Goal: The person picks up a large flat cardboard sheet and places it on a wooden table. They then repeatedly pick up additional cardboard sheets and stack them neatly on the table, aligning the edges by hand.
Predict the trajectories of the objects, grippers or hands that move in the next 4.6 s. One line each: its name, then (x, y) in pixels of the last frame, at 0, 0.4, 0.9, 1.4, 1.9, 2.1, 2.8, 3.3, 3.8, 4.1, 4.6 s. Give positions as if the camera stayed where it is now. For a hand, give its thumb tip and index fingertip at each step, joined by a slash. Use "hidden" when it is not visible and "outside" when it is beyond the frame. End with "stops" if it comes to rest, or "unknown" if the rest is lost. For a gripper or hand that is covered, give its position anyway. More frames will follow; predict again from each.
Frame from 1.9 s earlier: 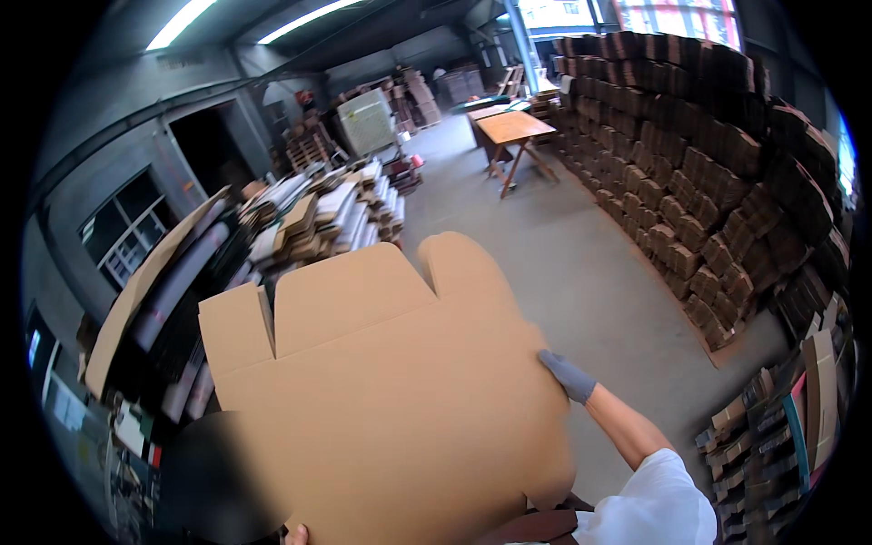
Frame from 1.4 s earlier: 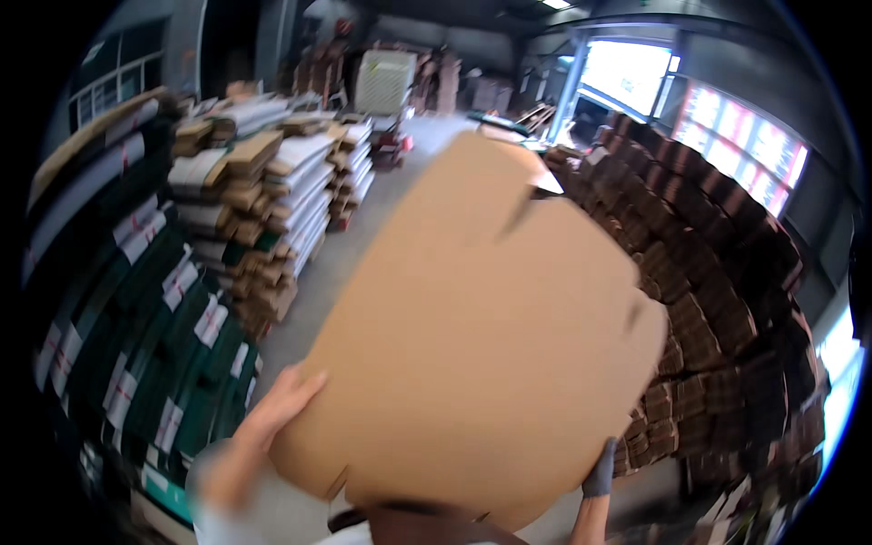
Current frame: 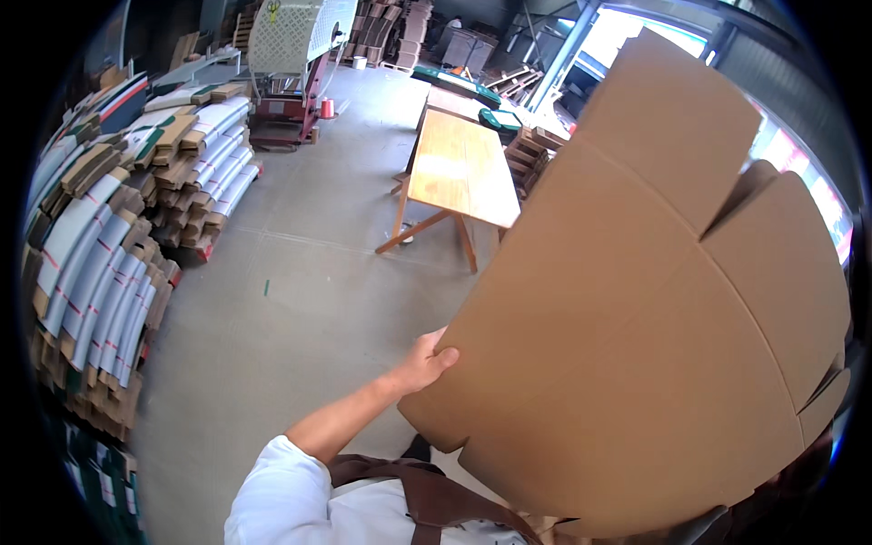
stack of flat brown die-cut cardboard box blanks: (647, 313) (597, 214) (537, 159) (498, 137) (486, 128) (483, 136) (509, 139) (487, 180) (487, 187) (491, 192) (484, 152)
left hand: (458, 354)/(472, 336) (472, 270)/(479, 274) (484, 235)/(494, 241) (490, 215)/(500, 213) (409, 183)/(398, 187) (404, 175)/(401, 179) (396, 169)/(385, 175) (374, 162)/(363, 172) (373, 166)/(361, 176) (374, 174)/(362, 183) (420, 121)/(416, 134)

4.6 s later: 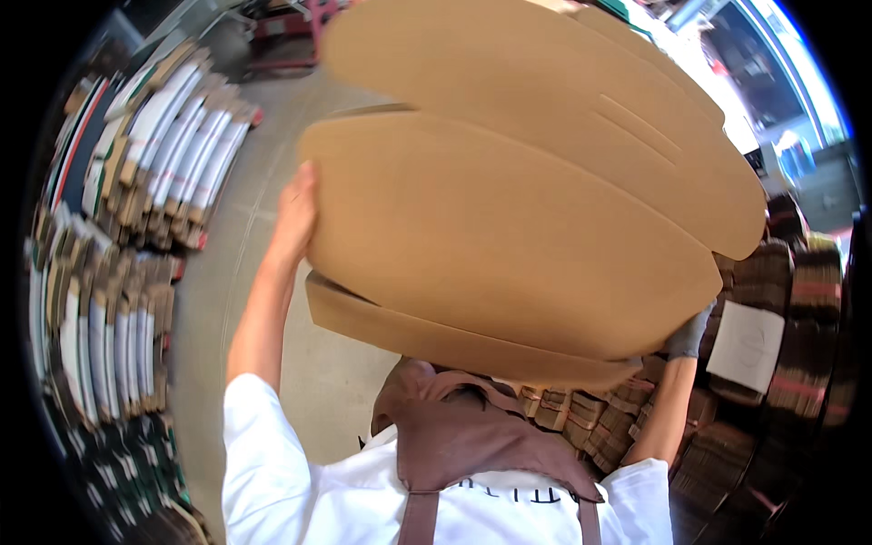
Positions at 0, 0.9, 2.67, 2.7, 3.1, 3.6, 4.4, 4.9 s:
stack of flat brown die-cut cardboard box blanks: (511, 225) (470, 286) (481, 282) (481, 283) (471, 281) (459, 279) (461, 288) (460, 290)
left hand: (311, 163)/(332, 169) (357, 214)/(346, 238) (312, 290)/(326, 300) (320, 288)/(330, 298) (322, 283)/(329, 296) (313, 288)/(320, 297) (325, 291)/(335, 302) (322, 295)/(330, 302)
right hand: (707, 288)/(689, 271) (616, 307)/(592, 311) (554, 423)/(541, 390) (558, 425)/(546, 392) (562, 405)/(554, 381) unknown

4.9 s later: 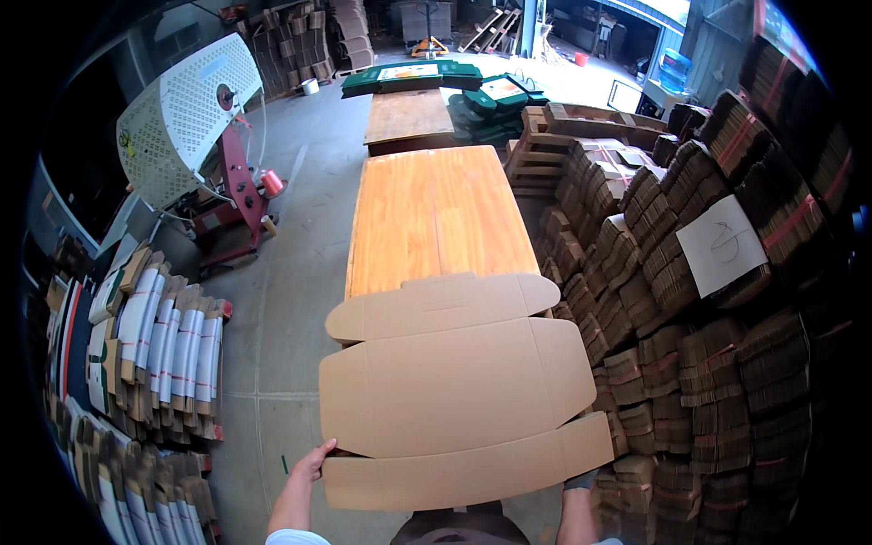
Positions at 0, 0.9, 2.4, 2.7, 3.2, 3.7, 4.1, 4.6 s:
stack of flat brown die-cut cardboard box blanks: (456, 388) (461, 414) (472, 420) (473, 418) (468, 431) (458, 427) (453, 397) (463, 405)
left hand: (336, 440)/(347, 446) (341, 465)/(352, 469) (337, 388)/(348, 403) (334, 370)/(342, 381) (331, 357)/(346, 362) (347, 369)/(353, 382) (350, 391)/(357, 398) (343, 410)/(340, 402)

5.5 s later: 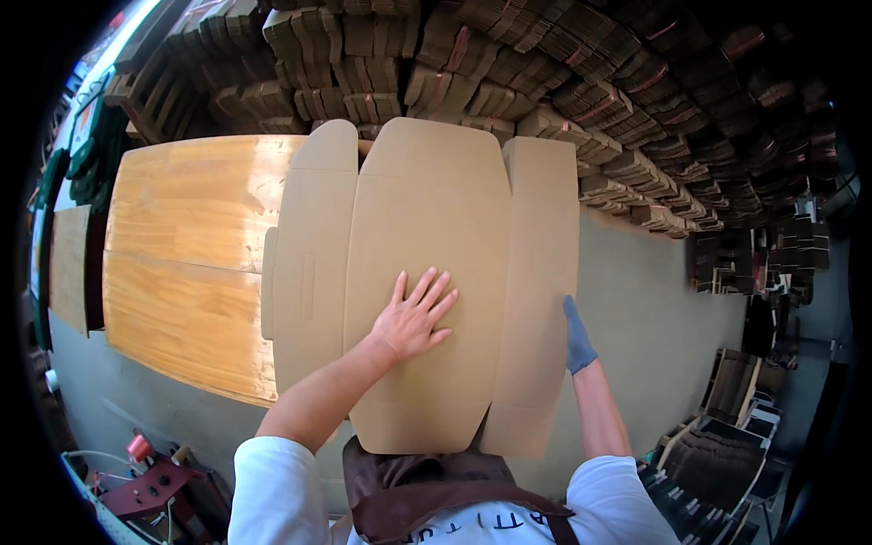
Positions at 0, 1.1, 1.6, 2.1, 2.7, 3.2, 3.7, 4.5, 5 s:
stack of flat brown die-cut cardboard box blanks: (426, 283) (415, 293) (445, 298) (418, 285) (460, 300) (474, 306) (477, 307) (499, 314) (506, 325)
left hand: (449, 333)/(453, 291) (433, 322)/(442, 280) (401, 320)/(407, 279) (395, 324)/(391, 278) (534, 341)/(523, 319) (515, 341)/(504, 313) (516, 338)/(504, 323) (521, 335)/(517, 329) (519, 332)/(517, 323)
right hand: (566, 296)/(542, 296) (501, 307)/(549, 300) (518, 345)/(549, 300) (543, 291)/(533, 275) (493, 338)/(472, 336) (502, 338)/(480, 329) (480, 351)/(470, 346) (501, 341)/(484, 340) (507, 340)/(490, 338)

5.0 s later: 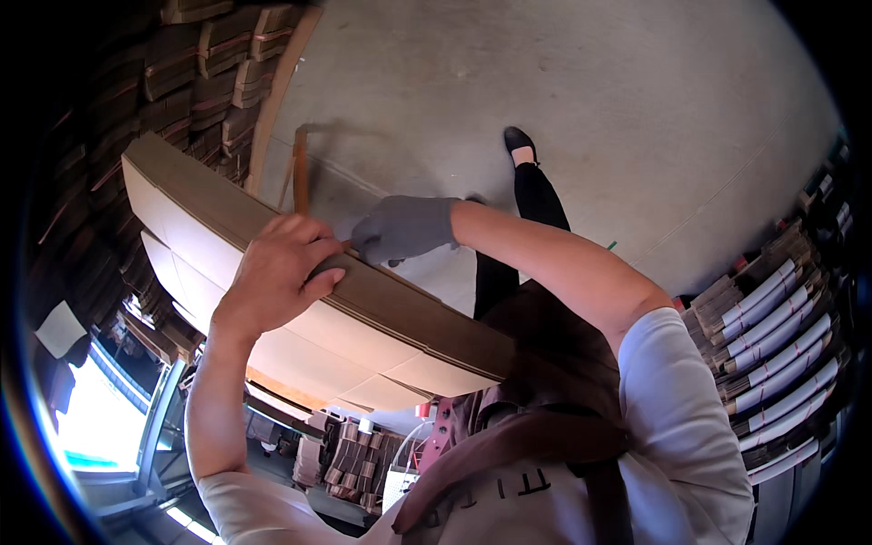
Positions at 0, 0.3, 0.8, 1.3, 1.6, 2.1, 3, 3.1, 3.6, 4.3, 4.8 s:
stack of flat brown die-cut cardboard box blanks: (300, 307) (303, 305) (297, 306) (288, 305) (289, 302) (282, 288) (275, 296) stops
left hand: (333, 276)/(332, 253) (335, 276)/(331, 255) (343, 269)/(337, 253) (348, 271)/(339, 255) (348, 274)/(340, 258) (360, 214)/(353, 170) (354, 247)/(342, 181) (354, 249)/(339, 181) (348, 278)/(332, 204) (397, 212)/(400, 140) (389, 221)/(390, 159)
right hand: (368, 259)/(366, 259) (366, 261)/(369, 259) (367, 248)/(367, 246) (359, 248)/(359, 250) (349, 251)/(352, 247) (371, 250)/(369, 249) (368, 250)/(373, 252) (371, 249)/(378, 252) (377, 244)/(382, 245) (373, 244)/(373, 244) (371, 243)/(372, 243)

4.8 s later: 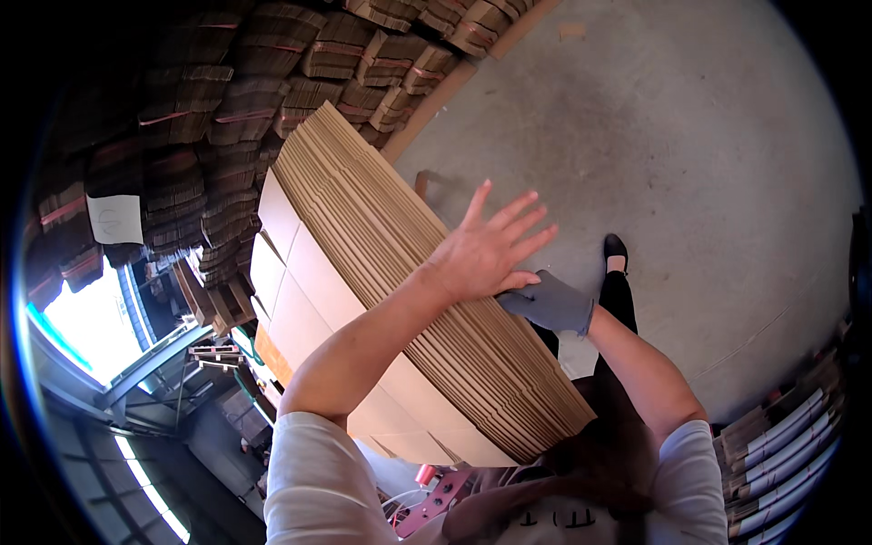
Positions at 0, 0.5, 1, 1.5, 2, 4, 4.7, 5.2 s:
stack of flat brown die-cut cardboard box blanks: (395, 311) (394, 308) (389, 307) (386, 311) (384, 315) (376, 319) (372, 321) (365, 324)
left hand: (533, 283)/(555, 230) (526, 288)/(549, 234) (517, 291)/(539, 238) (504, 312)/(526, 248) (497, 326)/(517, 259) unknown
right hand: (503, 297)/(498, 298) (501, 298)/(501, 299) (500, 301)/(499, 300) (502, 304)/(509, 303) (506, 302)/(506, 297) (520, 286)/(527, 292) (522, 285)/(529, 290) (525, 281)/(534, 290)

